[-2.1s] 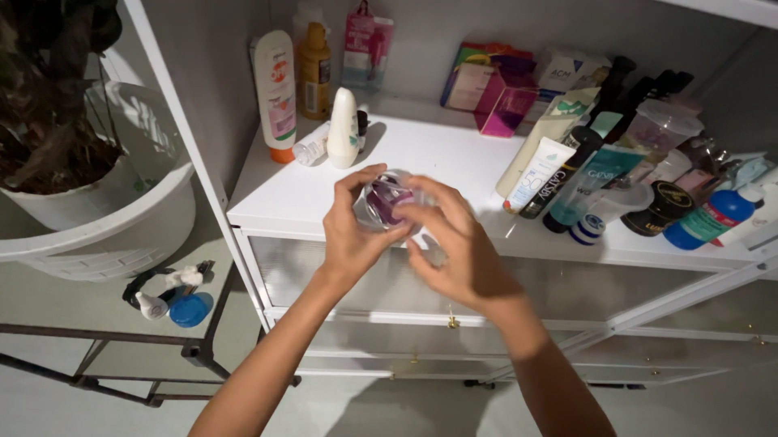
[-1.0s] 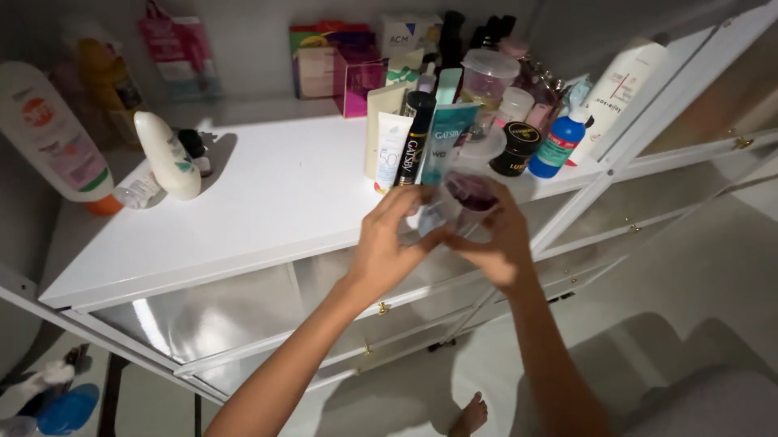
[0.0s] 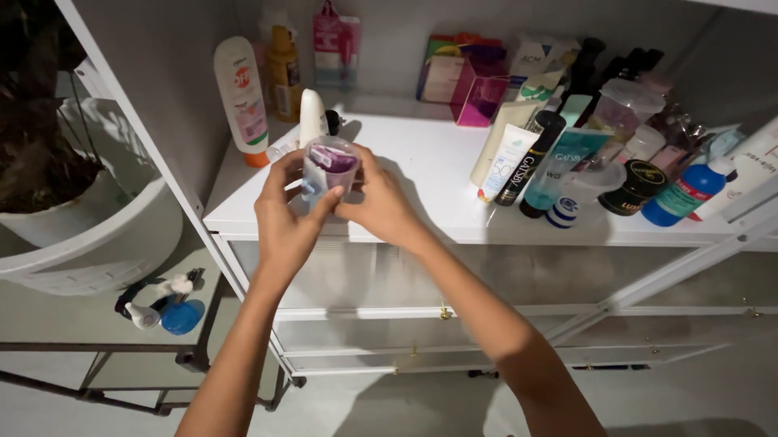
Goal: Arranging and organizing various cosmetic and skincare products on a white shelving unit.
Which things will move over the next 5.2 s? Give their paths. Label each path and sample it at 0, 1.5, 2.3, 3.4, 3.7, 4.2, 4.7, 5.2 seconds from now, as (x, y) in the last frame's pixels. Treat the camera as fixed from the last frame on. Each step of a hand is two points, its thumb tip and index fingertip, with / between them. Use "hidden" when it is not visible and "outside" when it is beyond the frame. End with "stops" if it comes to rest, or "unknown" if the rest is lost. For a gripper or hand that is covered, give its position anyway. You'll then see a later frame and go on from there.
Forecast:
clear plastic cup with sachets: (328, 172) (274, 165) stops
white lotion bottle with orange cap: (243, 101) (243, 101) (243, 101) (420, 42) (449, 68) (434, 55) (444, 61) (448, 60)
left hand: (339, 189)/(304, 152) (406, 184)/(390, 161) (373, 140)/(359, 115) (391, 147)/(383, 132) stops
right hand: (331, 206)/(344, 144) (407, 186)/(403, 153) (326, 72)/(317, 49) outside (463, 43)/(451, 24) (446, 40)/(425, 19) (458, 51)/(437, 21) (436, 37)/outside

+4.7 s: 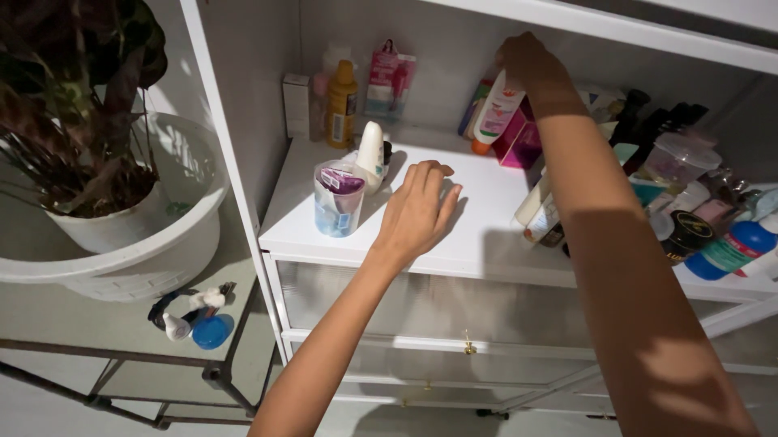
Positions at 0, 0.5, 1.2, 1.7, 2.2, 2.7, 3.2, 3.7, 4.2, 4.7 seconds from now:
bunch of skincare tubes: (542, 211) (542, 211) (542, 211) (542, 211) (603, 195) (515, 188) (444, 178) (430, 172) (421, 168) (423, 168)
left hand: (458, 190)/(447, 173) (459, 191)/(448, 174) (519, 231)/(489, 176) (582, 237)/(537, 154) (562, 217)/(567, 160) (493, 201)/(471, 159) (449, 190)/(400, 150) (433, 189)/(396, 157) (417, 190)/(367, 162) (419, 214)/(380, 184)
right hand: (511, 96)/(491, 67) (494, 83)/(487, 49) (573, 236)/(572, 227) (597, 223)/(663, 188) (564, 212)/(590, 166) (484, 211)/(504, 162) (428, 201)/(432, 166) (421, 205)/(427, 160) (425, 216)/(437, 160) (422, 217)/(439, 159)

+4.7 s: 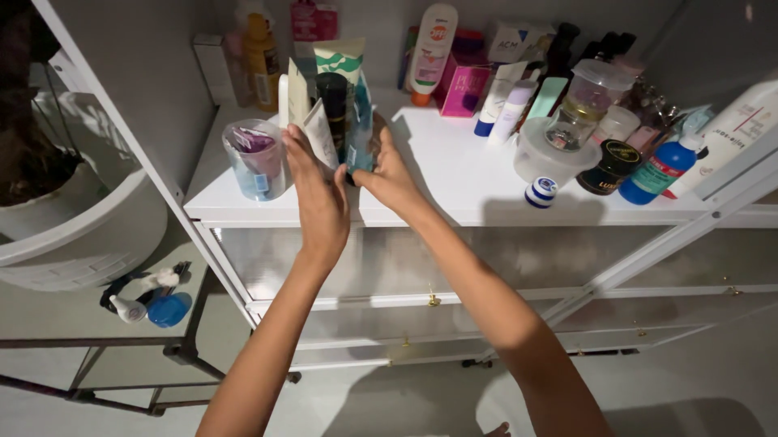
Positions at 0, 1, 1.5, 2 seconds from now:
left hand: (341, 167)/(286, 134) (330, 171)/(306, 137) (351, 178)/(307, 148) (523, 175)/(542, 156)
right hand: (354, 172)/(366, 111) (357, 178)/(374, 114) (439, 171)/(453, 117) (592, 115)/(649, 56)

